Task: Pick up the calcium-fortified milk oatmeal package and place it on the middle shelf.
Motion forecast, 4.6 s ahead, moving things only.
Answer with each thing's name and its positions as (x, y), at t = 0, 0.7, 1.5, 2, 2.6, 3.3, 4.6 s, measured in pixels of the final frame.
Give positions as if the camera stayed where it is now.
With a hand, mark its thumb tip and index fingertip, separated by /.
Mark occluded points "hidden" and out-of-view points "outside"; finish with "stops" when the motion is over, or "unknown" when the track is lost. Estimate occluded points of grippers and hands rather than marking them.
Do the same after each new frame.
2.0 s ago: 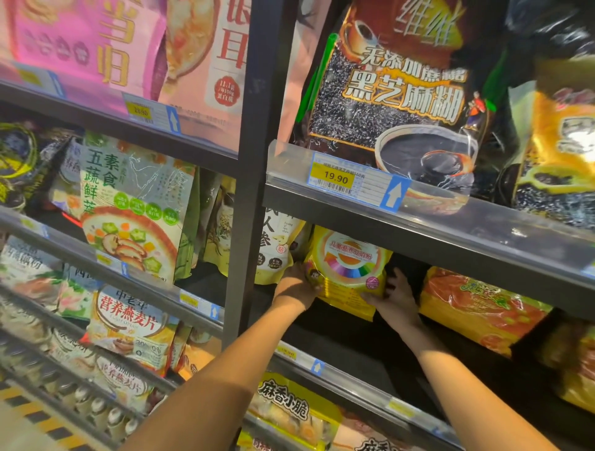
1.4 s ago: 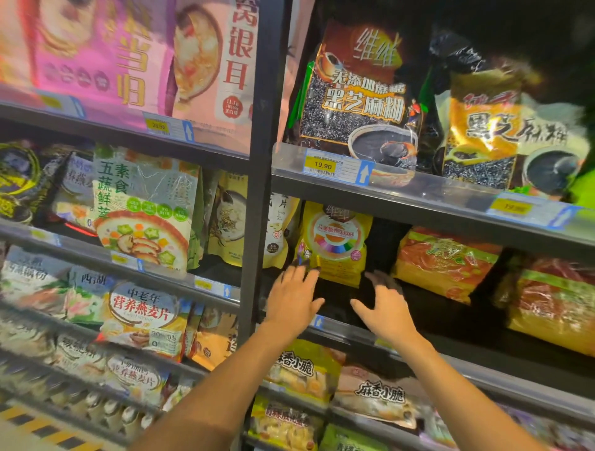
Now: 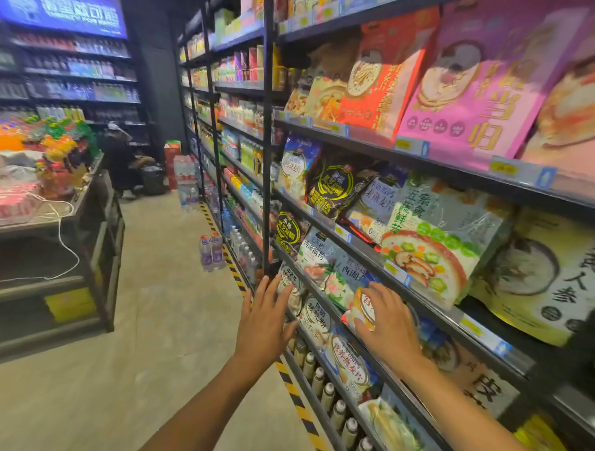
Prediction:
left hand: (298, 322)/(289, 287) (276, 243)/(267, 221) (269, 190)/(266, 176) (277, 169)/(276, 159) (287, 156)/(283, 154) (287, 153)/(291, 164) (290, 148)/(294, 159)
right hand: (356, 321)/(362, 292) (311, 243)/(317, 229) (293, 197)/(304, 186) (289, 186)/(304, 180) (294, 186)/(309, 179) (293, 185)/(303, 181) (288, 179)/(297, 176)

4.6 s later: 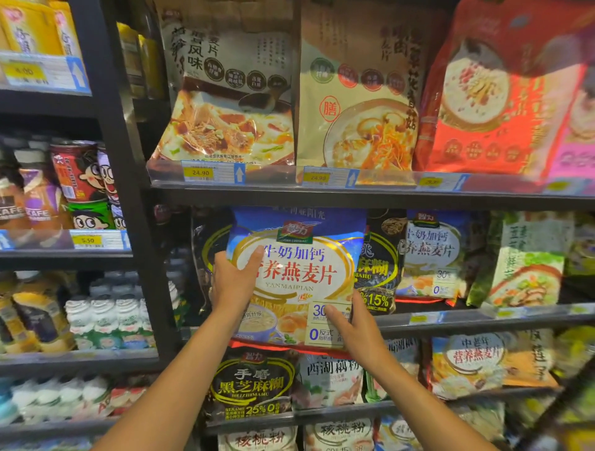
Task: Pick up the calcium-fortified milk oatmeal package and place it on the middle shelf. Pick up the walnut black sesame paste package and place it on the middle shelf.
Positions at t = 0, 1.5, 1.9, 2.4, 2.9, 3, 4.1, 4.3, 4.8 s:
blue milk calcium oatmeal package: (294, 277) (460, 280) (442, 257) (455, 248) (455, 257) (455, 261) (459, 265) stops
left hand: (260, 243)/(239, 255) (444, 282)/(415, 266) (427, 252)/(388, 249) (432, 245)/(426, 261) (439, 261)/(417, 265) (439, 268)/(411, 266) (413, 297)/(378, 259) (393, 309)/(357, 267) (340, 285)/(301, 256)
right hand: (327, 307)/(333, 289) (506, 297)/(511, 283) (483, 265)/(489, 255) (489, 259)/(491, 254) (483, 274)/(487, 268) (481, 281)/(486, 275) (471, 300)/(481, 278) (444, 314)/(452, 288) (384, 312)/(398, 287)

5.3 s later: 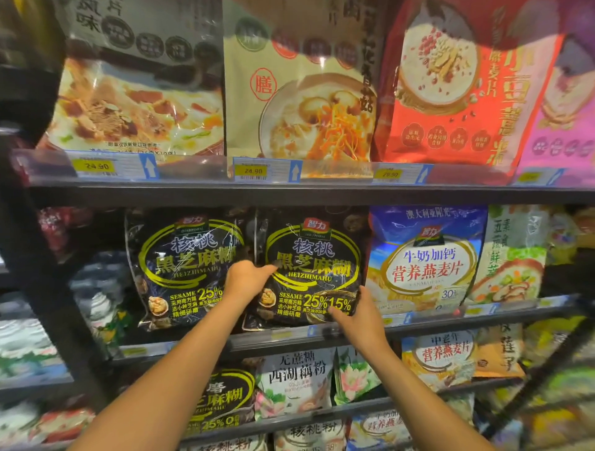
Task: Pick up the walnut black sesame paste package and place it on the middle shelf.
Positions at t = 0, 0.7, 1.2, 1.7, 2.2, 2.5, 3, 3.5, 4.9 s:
black walnut sesame paste package: (308, 268) (307, 263) (286, 259) (289, 298) (291, 330) (283, 326) (234, 305) (201, 261) (196, 276)
left hand: (276, 264)/(261, 281) (274, 243)/(258, 234) (244, 232)/(236, 229) (235, 275)/(237, 277) (225, 330)/(220, 329) (252, 400)/(212, 366) (192, 353)/(151, 325) (161, 298)/(134, 278) (160, 323)/(120, 303)
right hand: (328, 309)/(349, 291) (332, 301)/(352, 283) (325, 284)/(344, 264) (343, 295)/(338, 281) (335, 332)/(329, 308) (330, 332)/(322, 305) (267, 325)/(270, 290) (227, 279)/(239, 268) (220, 305)/(241, 282)

